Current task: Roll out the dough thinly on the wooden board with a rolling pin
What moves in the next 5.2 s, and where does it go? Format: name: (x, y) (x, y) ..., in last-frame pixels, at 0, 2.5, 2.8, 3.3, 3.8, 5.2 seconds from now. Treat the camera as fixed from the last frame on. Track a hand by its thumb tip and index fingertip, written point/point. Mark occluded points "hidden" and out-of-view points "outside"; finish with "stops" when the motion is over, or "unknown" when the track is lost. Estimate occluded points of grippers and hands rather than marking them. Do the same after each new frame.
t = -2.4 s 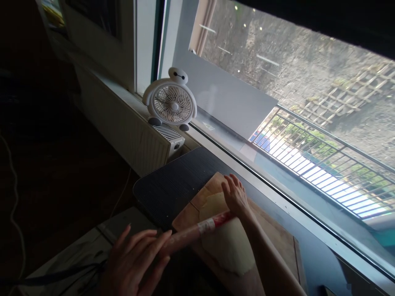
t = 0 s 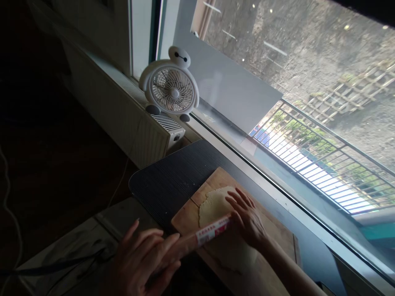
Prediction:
wooden rolling pin with red and white label: (204, 235) (203, 235) (189, 208) (190, 203) (201, 207) (196, 224)
left hand: (170, 259)/(180, 236) (176, 259)/(182, 235) (166, 229)/(170, 209) (169, 223)/(171, 205) (185, 212)/(192, 201) (182, 277)/(190, 240)
right hand: (231, 211)/(225, 197) (229, 207)/(225, 190) (208, 169)/(210, 159) (207, 164)/(209, 157) (228, 198)/(228, 185) (192, 174)/(196, 162)

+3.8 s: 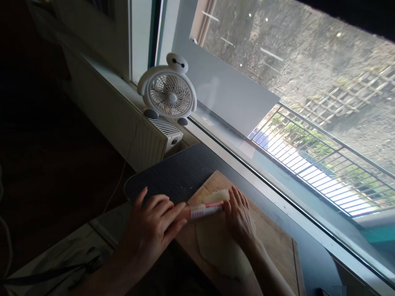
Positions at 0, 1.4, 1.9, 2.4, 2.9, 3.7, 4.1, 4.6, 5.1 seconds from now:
wooden rolling pin with red and white label: (197, 212) (192, 229) (194, 235) (202, 247) (217, 229) (241, 234) (231, 244) (241, 245) (239, 234)
left hand: (181, 217)/(188, 205) (177, 286)/(186, 246) (179, 291)/(189, 251) outside/(201, 263) (213, 215)/(219, 210) (239, 208)/(237, 195) (211, 234)/(219, 217) (236, 216)/(233, 200) (235, 210)/(235, 203)
right hand: (226, 202)/(226, 189) (189, 178)/(194, 166) (188, 186)/(192, 173) (208, 197)/(204, 186) (248, 258)/(245, 238) (266, 276)/(262, 259) outside/(259, 274) outside/(266, 274) (259, 277)/(256, 268)

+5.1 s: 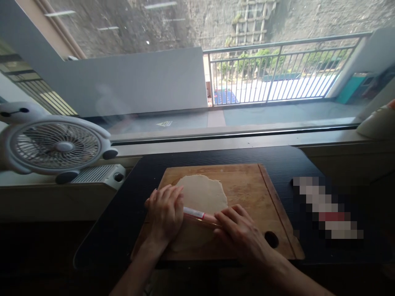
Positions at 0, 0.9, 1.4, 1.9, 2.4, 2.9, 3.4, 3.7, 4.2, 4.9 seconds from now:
wooden rolling pin with red and white label: (193, 212) (203, 180) (196, 204) (192, 205) (191, 197) (189, 195) (190, 191) (193, 187) (186, 200) (183, 201)
flat sheet of pale dough: (197, 208) (197, 208) (193, 207) (193, 206) (200, 191) stops
left hand: (182, 196)/(185, 188) (197, 161)/(195, 165) (184, 179)/(180, 181) (191, 179)/(192, 178) (186, 176)/(187, 171) (186, 197)/(186, 183) (186, 190)/(185, 176) (191, 179)/(188, 170) (179, 192)/(179, 179) (185, 185)/(182, 174)
right hand: (218, 230)/(216, 224) (222, 186)/(224, 189) (222, 219)/(219, 213) (223, 219)/(219, 214) (219, 192)/(216, 189) (222, 199)/(217, 193) (209, 209)/(207, 191) (209, 193)/(209, 182) (199, 225)/(194, 205) (193, 236)/(184, 212)

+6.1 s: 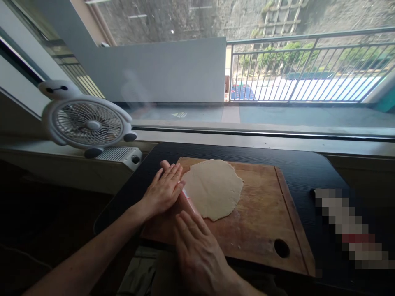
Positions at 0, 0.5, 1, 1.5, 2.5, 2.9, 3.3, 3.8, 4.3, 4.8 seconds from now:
wooden rolling pin with red and white label: (185, 198) (196, 182) (186, 178) (181, 188) (175, 211) (169, 204) (176, 220) (184, 224) (194, 198) (205, 214)
left hand: (183, 182)/(183, 168) (195, 168)/(194, 159) (186, 162)/(184, 159) (181, 177)/(179, 166) (163, 225)/(173, 206) (160, 218)/(163, 199) (165, 231)/(171, 215) (171, 242)/(180, 221) (187, 213)/(188, 197) (199, 231)/(201, 210)
right hand: (178, 249)/(173, 229) (207, 185)/(208, 173) (204, 153)/(209, 147) (194, 157)/(198, 149) (194, 198)/(190, 184) (171, 160)/(176, 153) (203, 198)/(197, 184) (216, 205)/(203, 192) (187, 160)/(191, 149) (207, 175)/(204, 168)

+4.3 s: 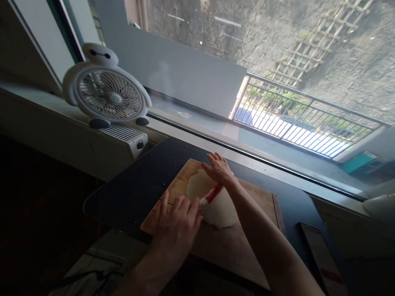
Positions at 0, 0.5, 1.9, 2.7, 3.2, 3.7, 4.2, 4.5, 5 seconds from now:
wooden rolling pin with red and white label: (202, 202) (214, 221) (208, 227) (204, 230) (232, 227) (220, 226) (207, 213) (216, 191) (214, 203)
left hand: (199, 215)/(201, 200) (208, 236)/(213, 216) (194, 249)/(205, 226) (195, 255)/(202, 226) (232, 262)/(239, 238) unknown
right hand: (202, 164)/(207, 155) (220, 184)/(216, 176) (222, 198)/(217, 190) (220, 198)/(217, 184) (228, 181)/(226, 172) (214, 175)/(210, 172) (227, 176)/(223, 180) (242, 203)/(239, 208) (241, 228)/(236, 215)

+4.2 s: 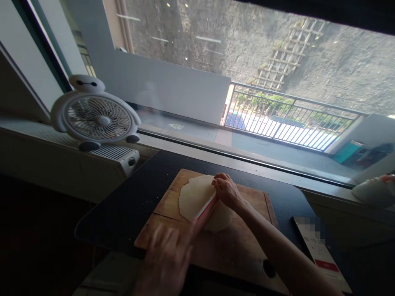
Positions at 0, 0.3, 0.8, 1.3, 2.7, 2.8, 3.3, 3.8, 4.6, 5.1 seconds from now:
wooden rolling pin with red and white label: (200, 220) (207, 198) (206, 210) (209, 208) (204, 218) (200, 221) (206, 207) (206, 196) (206, 210) (193, 199)
left hand: (184, 245)/(196, 224) (195, 191)/(197, 184) (197, 195)/(196, 184) (201, 191)/(199, 182) (196, 194)/(191, 183) (187, 202)/(182, 188) (201, 186)/(196, 176) (205, 175)/(198, 169) (201, 216)/(202, 197) (189, 192)/(186, 182)
right hand: (217, 181)/(214, 186) (233, 205)/(231, 211) (234, 230)/(228, 218) (232, 237)/(228, 221) (230, 247)/(224, 229) (231, 245)/(224, 230) (235, 233)/(230, 215) (230, 198)/(233, 187) (227, 206)/(228, 189) (200, 171)/(204, 164)

